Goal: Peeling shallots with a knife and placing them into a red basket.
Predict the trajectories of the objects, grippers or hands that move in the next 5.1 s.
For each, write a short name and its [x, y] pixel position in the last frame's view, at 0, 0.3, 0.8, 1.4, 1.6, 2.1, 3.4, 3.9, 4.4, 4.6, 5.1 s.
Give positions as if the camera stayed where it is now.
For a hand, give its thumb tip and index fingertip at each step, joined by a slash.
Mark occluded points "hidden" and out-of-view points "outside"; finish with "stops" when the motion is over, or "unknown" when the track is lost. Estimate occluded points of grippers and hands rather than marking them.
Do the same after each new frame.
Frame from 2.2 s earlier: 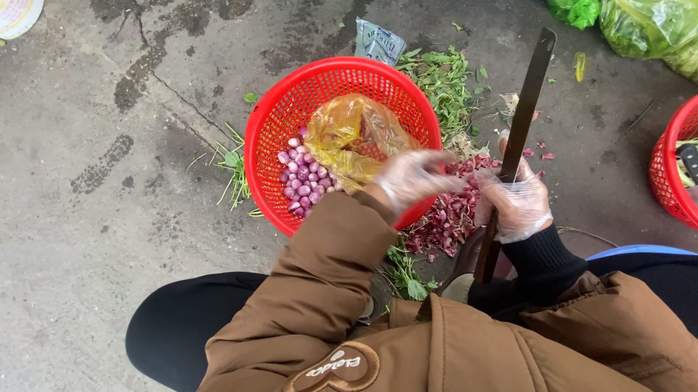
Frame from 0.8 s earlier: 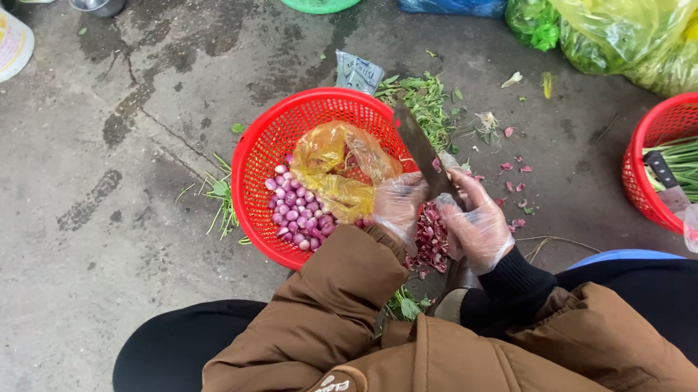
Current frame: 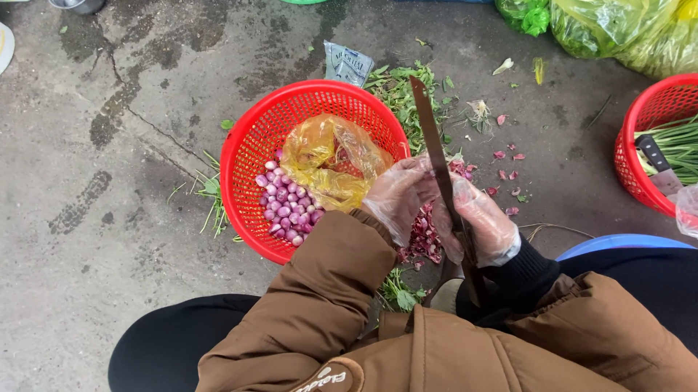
long dark knife: [445, 185] [479, 175] [453, 190] [455, 185] [440, 185] [474, 178] [445, 196] [455, 186] [462, 183] [452, 185] [452, 185]
left hand: [425, 166]/[419, 159] [417, 165]/[414, 159] [436, 170]/[431, 160] [438, 168]/[434, 158] [437, 162]/[438, 163] [414, 159]/[422, 154] [415, 155]/[424, 166] [428, 170]/[430, 164] [420, 168]/[424, 162] [426, 169]/[425, 162] [426, 164]/[424, 161]
right hand: [463, 191]/[436, 169] [487, 175]/[473, 145] [458, 194]/[444, 162] [468, 187]/[449, 167] [444, 199]/[443, 169] [484, 178]/[465, 147] [450, 197]/[441, 171] [469, 187]/[445, 166] [478, 187]/[446, 159] [466, 190]/[443, 162] [462, 189]/[441, 160]

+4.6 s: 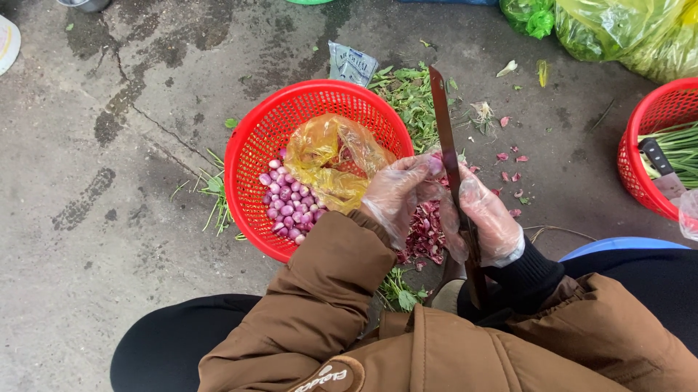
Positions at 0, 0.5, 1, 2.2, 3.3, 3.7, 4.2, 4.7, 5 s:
small purple shallot: [435, 164] [433, 160] [436, 160] [422, 170] [427, 170] stops
left hand: [428, 167]/[428, 160] [429, 162]/[426, 158] [431, 163]/[431, 159] [417, 155]/[426, 158] [422, 157]/[428, 166] [420, 159]/[428, 157] [431, 154]/[433, 160] [428, 160]/[430, 158] [423, 159]/[423, 158]
right hand: [469, 188]/[446, 160] [465, 187]/[444, 158] [467, 191]/[446, 162] [473, 186]/[436, 177] [481, 177]/[452, 196] [480, 181]/[444, 170] [463, 192]/[445, 162] [465, 192]/[442, 163] [471, 187]/[448, 156]

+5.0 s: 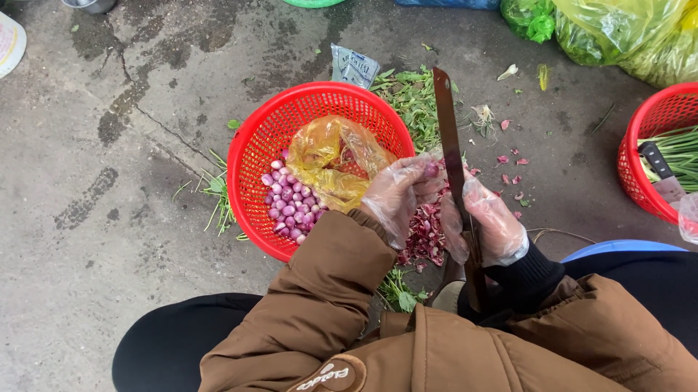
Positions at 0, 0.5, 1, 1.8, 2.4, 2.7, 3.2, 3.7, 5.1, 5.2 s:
long dark knife: [457, 185] [467, 180] [460, 188] [466, 186] [455, 203] [464, 186] [482, 204] stops
left hand: [424, 163]/[424, 161] [413, 160]/[418, 162] [423, 159]/[422, 157] [429, 165]/[421, 159] [438, 169]/[430, 161] [428, 171]/[426, 159] [321, 234]/[317, 224] [320, 188]/[327, 174] [316, 149]/[317, 149] [316, 148]/[318, 147]
right hand: [472, 190]/[448, 160] [484, 182]/[455, 169] [469, 181]/[450, 151] [475, 186]/[452, 162] [452, 195]/[446, 164] [477, 185]/[464, 180] [485, 180]/[478, 194] [477, 192]/[473, 218] [478, 193]/[465, 176] [477, 195]/[463, 178]

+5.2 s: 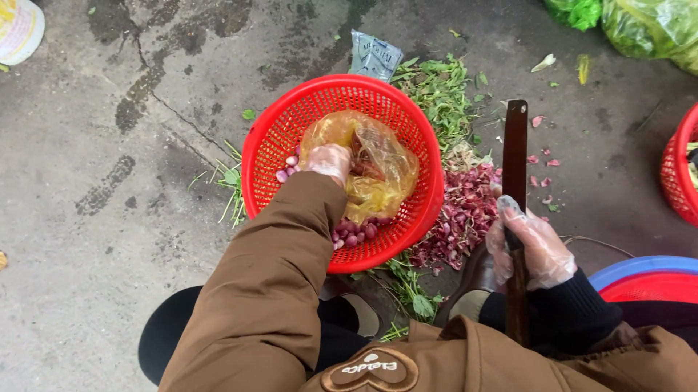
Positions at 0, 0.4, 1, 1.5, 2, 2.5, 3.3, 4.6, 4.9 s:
long dark knife: [514, 216] [518, 218] [492, 213] [489, 218] [492, 215] [484, 218] [510, 215] [521, 211] [519, 221]
small purple shallot: hidden [326, 133] [456, 187] [469, 199] [474, 202] [465, 204] [453, 196] [439, 193] [440, 191]
left hand: [335, 144]/[337, 142] [329, 136]/[328, 130] [445, 184]/[447, 173] [466, 199]/[466, 189] [476, 208]/[470, 187] [469, 189]/[476, 186] [450, 190]/[451, 180] [432, 186]/[441, 174] [433, 185]/[440, 173]
right hand: [511, 211]/[495, 189] [530, 201]/[503, 184] [508, 221]/[480, 191] [505, 231]/[485, 191] [505, 224]/[488, 199] [501, 227]/[478, 200] [519, 208]/[510, 175] [532, 213]/[525, 173] [544, 204]/[500, 245]

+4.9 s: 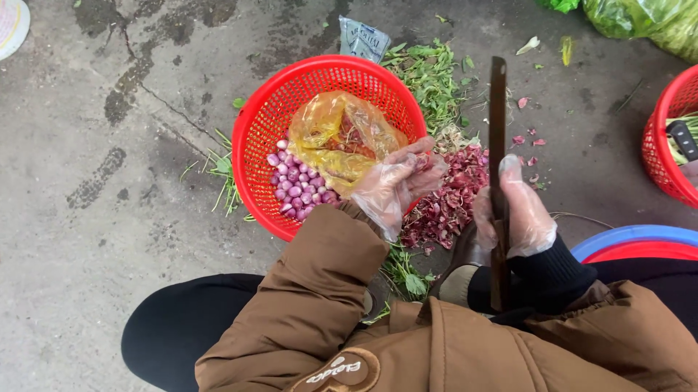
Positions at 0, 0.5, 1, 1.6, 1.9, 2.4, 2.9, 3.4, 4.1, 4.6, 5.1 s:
long dark knife: [497, 183] [464, 189] [472, 187] [483, 184] [480, 182] [482, 176] [477, 176] [489, 175] [498, 165] [498, 168] [461, 186]
small purple shallot: [422, 162] [443, 168] [420, 166] hidden hidden hidden hidden hidden hidden hidden hidden
small purple shallot: hidden hidden hidden hidden hidden [339, 123] [388, 146] hidden hidden hidden hidden
small purple shallot: hidden hidden hidden hidden hidden hidden hidden hidden hidden [354, 118] [440, 155]
left hand: [414, 156]/[421, 145] [441, 160]/[445, 149] [416, 171]/[416, 152] [330, 135]/[320, 138] [334, 153]/[334, 145] [340, 127]/[332, 122] [401, 149]/[390, 141] [347, 176]/[342, 173] [340, 146]/[335, 134] [359, 129]/[346, 118] [441, 167]/[440, 148]
right hand: [520, 164]/[481, 209] [472, 189]/[449, 156] [479, 191]/[463, 168] [492, 177]/[470, 177] [489, 178]/[466, 164] [495, 177]/[469, 151] [492, 177]/[456, 151] [504, 174]/[471, 150] [512, 168]/[479, 141] [512, 169]/[481, 143] [460, 178]/[448, 154]

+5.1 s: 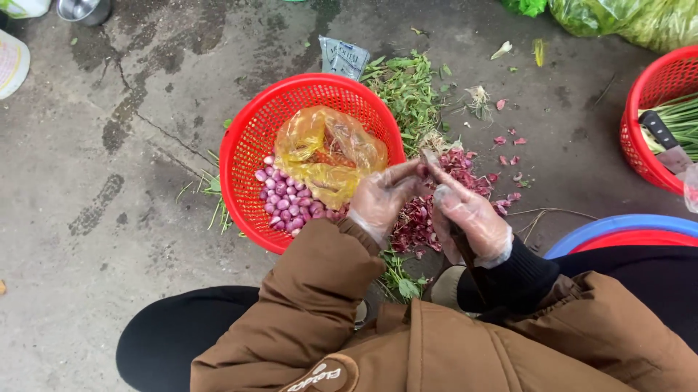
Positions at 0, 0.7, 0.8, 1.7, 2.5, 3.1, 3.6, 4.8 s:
long dark knife: [443, 201] [428, 200] [426, 199] [432, 191] [433, 188] [435, 195] [452, 191] [442, 208]
left hand: [423, 182]/[422, 164] [417, 173]/[421, 168] [416, 174]/[417, 177] [430, 182]/[423, 173] [420, 178]/[418, 176] [423, 178]/[427, 171] [414, 172]/[415, 169] [415, 171]/[411, 174]
right hand: [440, 194]/[430, 170] [432, 210]/[424, 165] [433, 214]/[427, 171] [439, 204]/[438, 176] [435, 206]/[439, 175] [450, 199]/[429, 179] [458, 190]/[445, 162] [442, 206]/[430, 177]

